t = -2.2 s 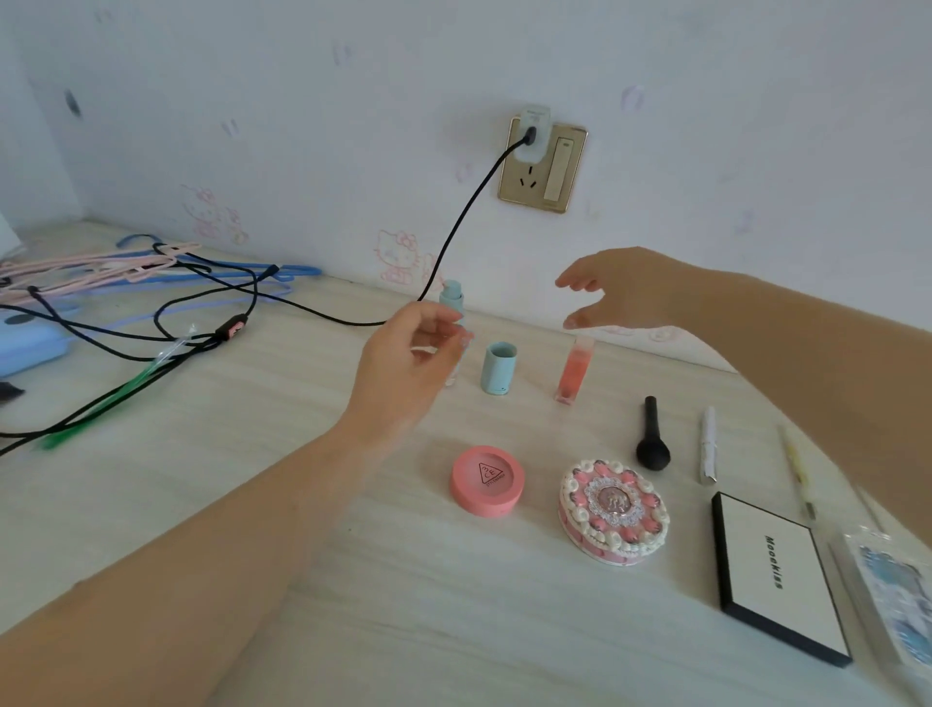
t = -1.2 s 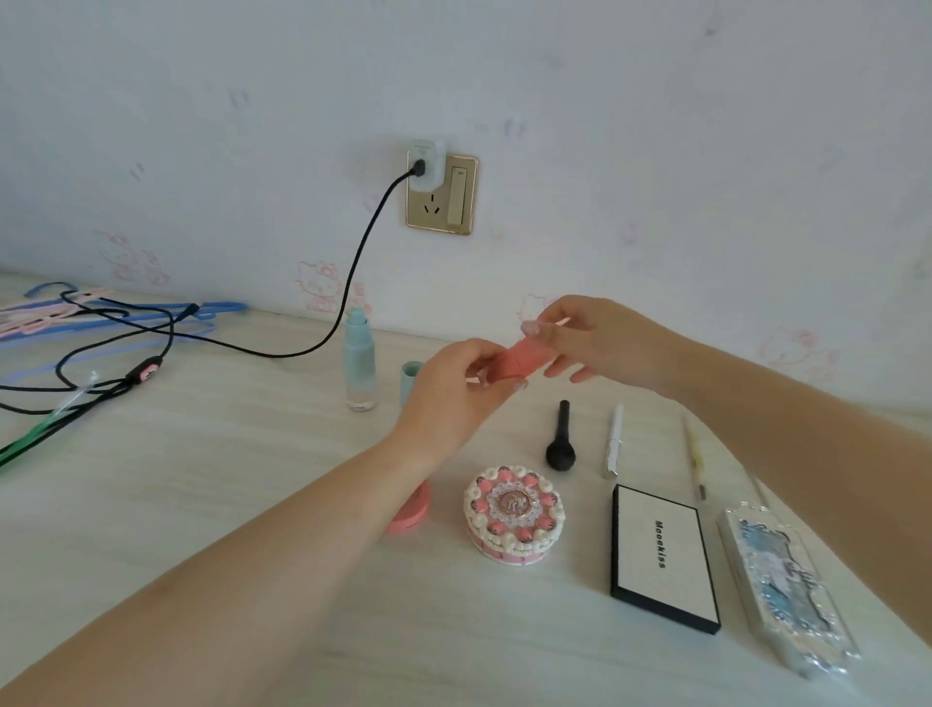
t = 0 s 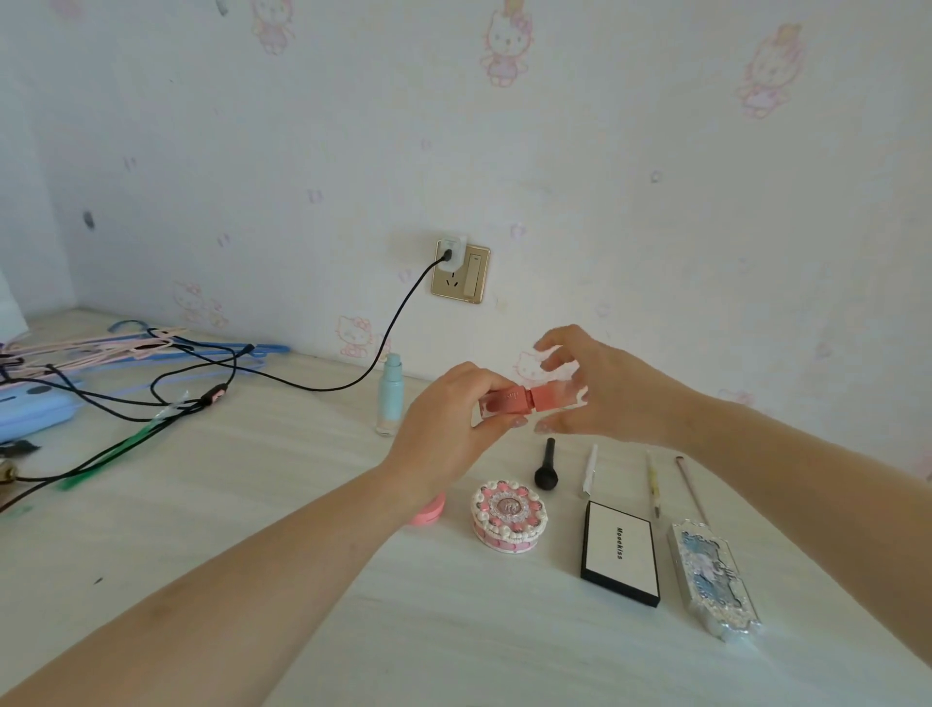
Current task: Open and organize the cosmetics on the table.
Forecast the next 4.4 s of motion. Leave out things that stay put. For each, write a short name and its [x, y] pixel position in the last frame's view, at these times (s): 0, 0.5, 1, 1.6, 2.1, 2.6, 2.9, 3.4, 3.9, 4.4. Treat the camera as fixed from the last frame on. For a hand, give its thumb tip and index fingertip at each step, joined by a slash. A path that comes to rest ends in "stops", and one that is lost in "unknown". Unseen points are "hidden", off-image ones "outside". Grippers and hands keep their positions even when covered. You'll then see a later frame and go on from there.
coral lip tint bottle: [504, 402] [497, 400] [490, 403] [483, 409] [488, 435] [471, 440] stops
lip tint cap with applicator: [555, 395] [553, 394] [564, 390] [577, 403] [551, 407] [503, 432] [494, 441] stops
black powder brush: [548, 465] [548, 465] [548, 465] [548, 465] [548, 465] [548, 465] [548, 465] [548, 465] [556, 460] [563, 454]
left hand: [523, 414]/[519, 393] [515, 414]/[509, 392] [504, 418]/[501, 399] [497, 423]/[493, 403] [495, 445]/[488, 434] [475, 450]/[469, 439] [476, 452]/[467, 444] [470, 448]/[468, 434] [571, 474]/[552, 473] [554, 457]/[554, 462]
right hand: [527, 423]/[532, 357] [544, 422]/[553, 379] [543, 407]/[552, 386] [555, 411]/[566, 404] [542, 422]/[538, 409] [495, 443]/[496, 428] [488, 450]/[488, 434] [568, 402]/[553, 408] [568, 452]/[537, 448] [568, 458]/[561, 450]

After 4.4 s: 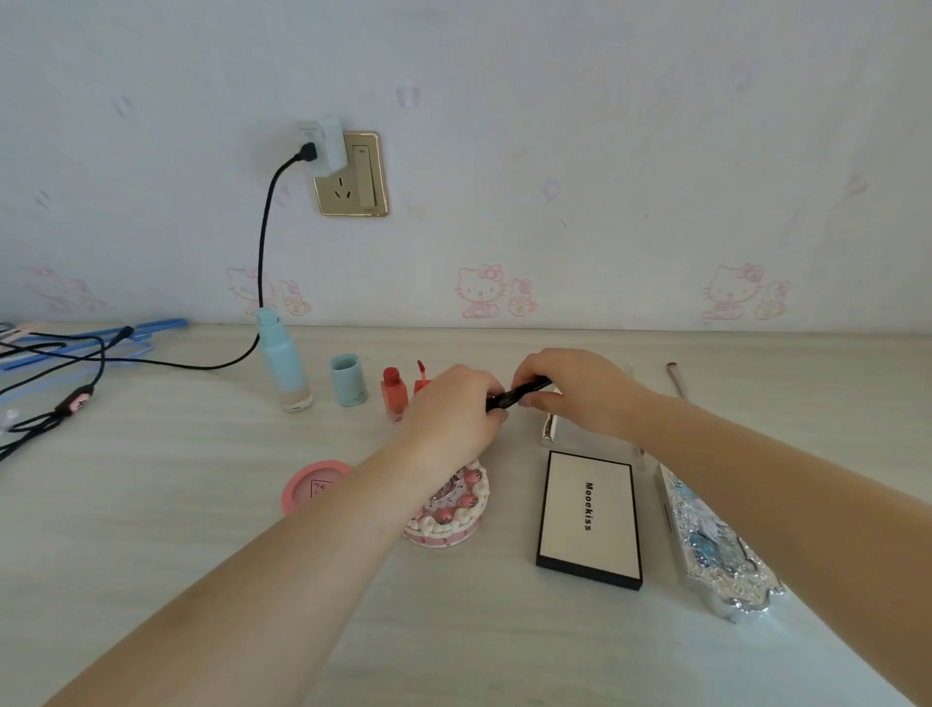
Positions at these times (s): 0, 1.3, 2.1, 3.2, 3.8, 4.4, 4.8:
black powder brush: [513, 395] [191, 447] [206, 455] stops
white and silver mascara tube: [555, 392] [555, 392] [555, 392] [561, 388] [537, 328] [423, 435] [215, 501]
silver mascara cap with wand: [549, 429] [549, 429] [549, 429] [550, 425] [568, 363] [519, 426] [315, 494]
left hand: [501, 402]/[504, 407] [197, 449]/[200, 432] [186, 431]/[185, 406] [566, 417]/[541, 405] [556, 380]/[562, 364] [469, 439]/[482, 413] [291, 492]/[302, 455]
right hand: [522, 397]/[515, 388] [258, 453]/[261, 443] [275, 445]/[288, 400] [579, 398]/[560, 395] [565, 363]/[549, 342] [494, 417]/[480, 420] [322, 423]/[348, 530]

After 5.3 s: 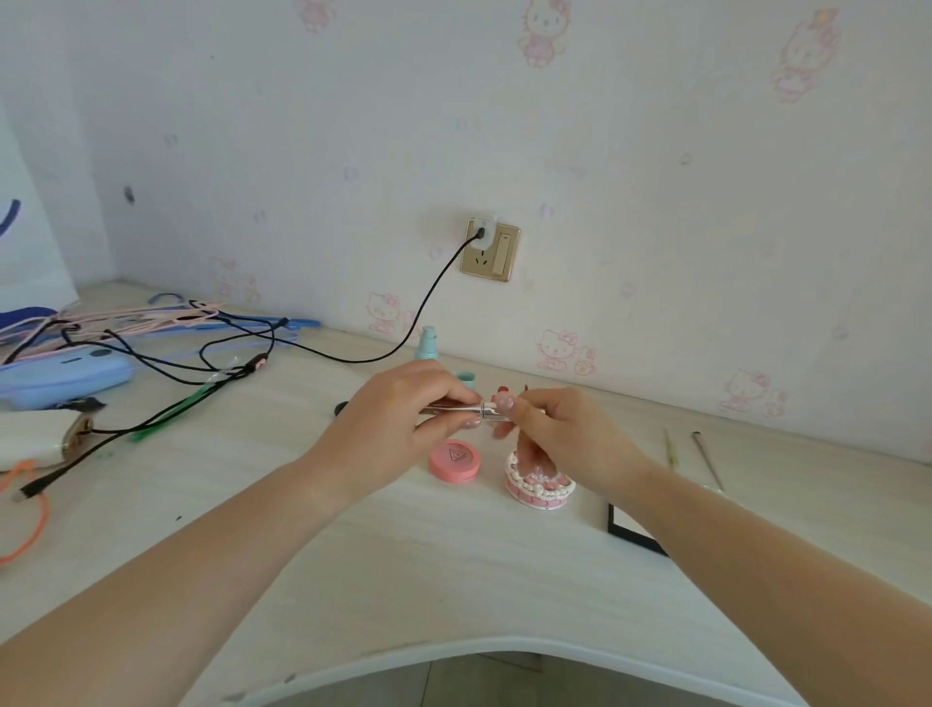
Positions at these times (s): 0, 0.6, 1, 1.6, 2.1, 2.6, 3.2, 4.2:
white and silver mascara tube: [450, 408] [409, 417] [371, 428] [326, 437] [340, 433] [338, 434] [329, 431] [329, 431]
silver mascara cap with wand: [498, 414] [484, 418] [438, 435] [401, 441] [402, 445] [394, 448] stops
left hand: [478, 418]/[480, 404] [433, 423]/[439, 409] [391, 437]/[399, 424] [332, 443]/[342, 435] [347, 437]/[354, 427] [347, 428]/[354, 414] [545, 432]/[553, 425] [658, 450]/[646, 449]
right hand: [487, 403]/[492, 426] [460, 428]/[459, 417] [434, 415]/[441, 452] [397, 442]/[395, 436] [395, 442]/[399, 434] [397, 443]/[401, 424] [589, 443]/[583, 432] [667, 447]/[649, 438]

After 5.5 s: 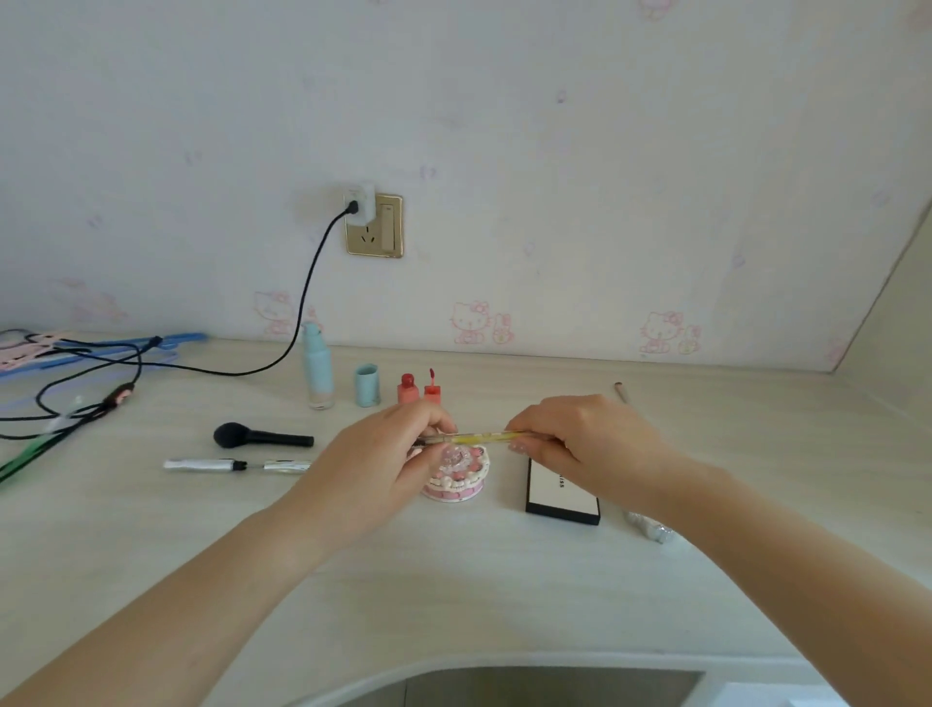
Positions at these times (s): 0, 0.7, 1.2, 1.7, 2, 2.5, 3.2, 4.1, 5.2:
yellow eyebrow pencil: [475, 437] [297, 478] [211, 504] [226, 496] [221, 496] [237, 497] stops
thin pale pink eyeshadow brush: [622, 394] [622, 394] [622, 394] [622, 394] [622, 394] [622, 394] [622, 394] [633, 417] [311, 486]
left hand: [445, 443]/[454, 436] [261, 490]/[255, 494] [166, 509]/[188, 501] [184, 503]/[206, 483] [180, 505]/[200, 482] [243, 479]/[260, 446] [592, 407]/[592, 392] [606, 398]/[610, 396] [262, 486]/[254, 489]
right hand: [507, 431]/[499, 438] [349, 470]/[330, 464] [252, 502]/[241, 491] [256, 491]/[245, 472] [261, 493]/[248, 466] [308, 479]/[296, 434] [653, 419]/[645, 399] [675, 426]/[661, 416] [397, 488]/[382, 482]

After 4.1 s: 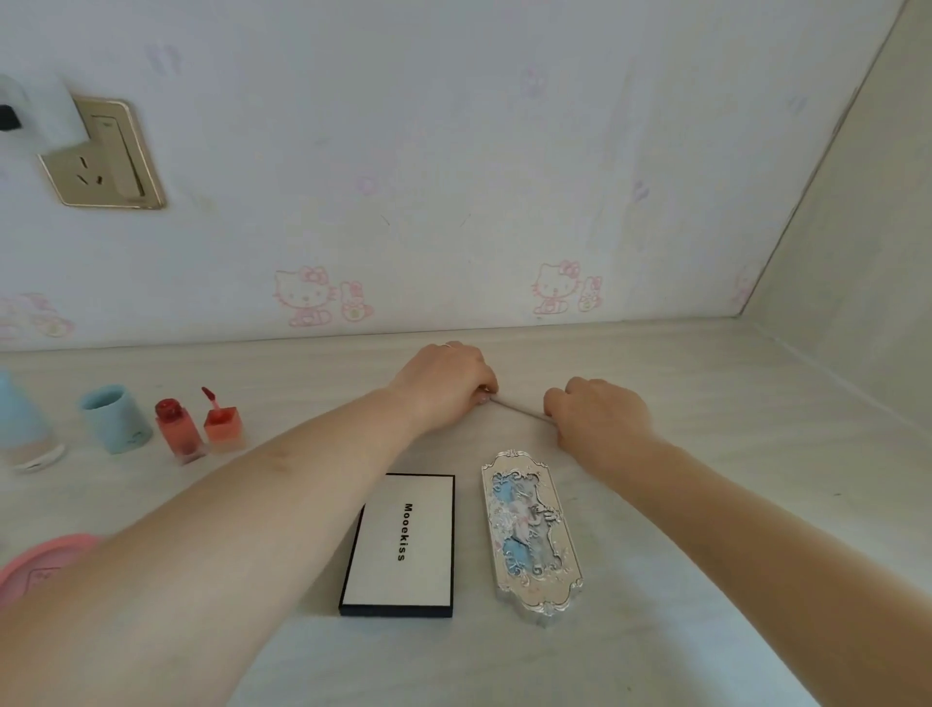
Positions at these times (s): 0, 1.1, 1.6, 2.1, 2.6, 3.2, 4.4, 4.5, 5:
thin pale pink eyeshadow brush: [521, 410] outside outside outside outside stops
round pink blush compact: [44, 567] [44, 567] [44, 567] [44, 567] [44, 567] [37, 594] [12, 578] [66, 542] [251, 466]
left hand: [489, 387]/[496, 381] outside outside outside outside [39, 629]/[37, 591] [49, 478]/outside [83, 477]/outside [194, 447]/[235, 459]
right hand: [573, 415]/[556, 402] [40, 678]/[21, 664] outside outside [3, 597]/[9, 551] [47, 608]/[82, 590] [52, 496]/[142, 493] [105, 465]/[185, 459] [400, 368]/[356, 352]

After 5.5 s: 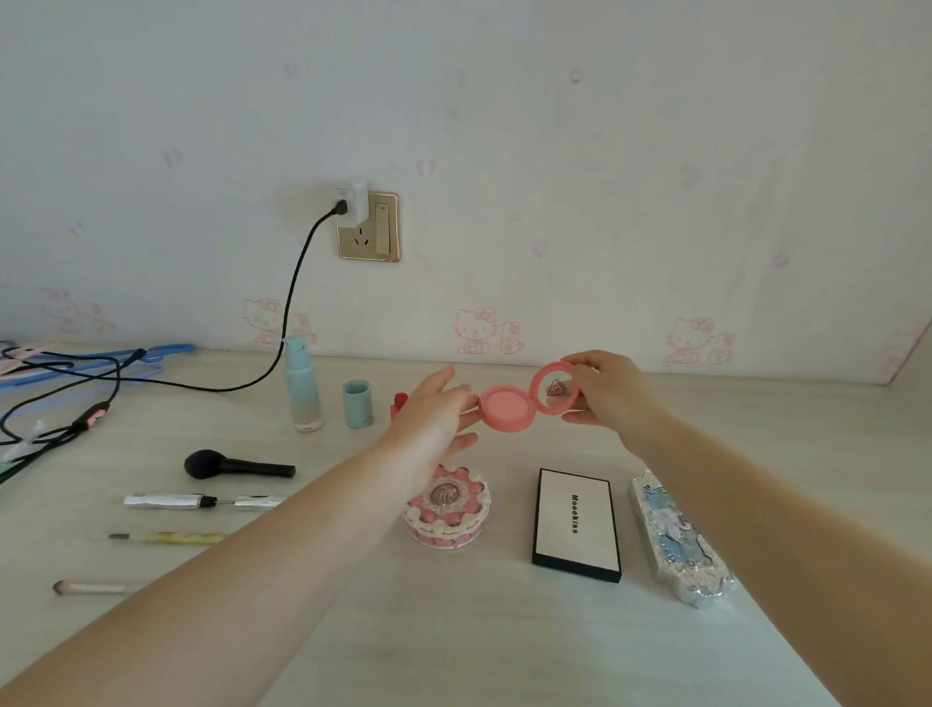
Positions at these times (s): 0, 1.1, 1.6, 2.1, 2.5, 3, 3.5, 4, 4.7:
round pink blush compact: [508, 408] [538, 427] stops
cake-shaped pink and white powder compact: [447, 506] [447, 506] [448, 504] [448, 499] [457, 459] [515, 473] [550, 478] [639, 431] [627, 439]
left hand: [466, 392]/[454, 366] [472, 405]/[479, 389] [447, 565]/[426, 451] [447, 541]/[412, 436] [438, 465]/[449, 414] [499, 458]/[534, 423] [505, 454]/[547, 427] [583, 414]/[587, 405] [619, 397]/[611, 399]
right hand: [579, 373]/[558, 367] [551, 397]/[555, 384] [457, 537]/[445, 446] [435, 535]/[438, 441] [445, 496]/[460, 406] [479, 497]/[489, 407] [641, 369]/[578, 438] [773, 358]/[714, 374] [709, 383]/[683, 397]

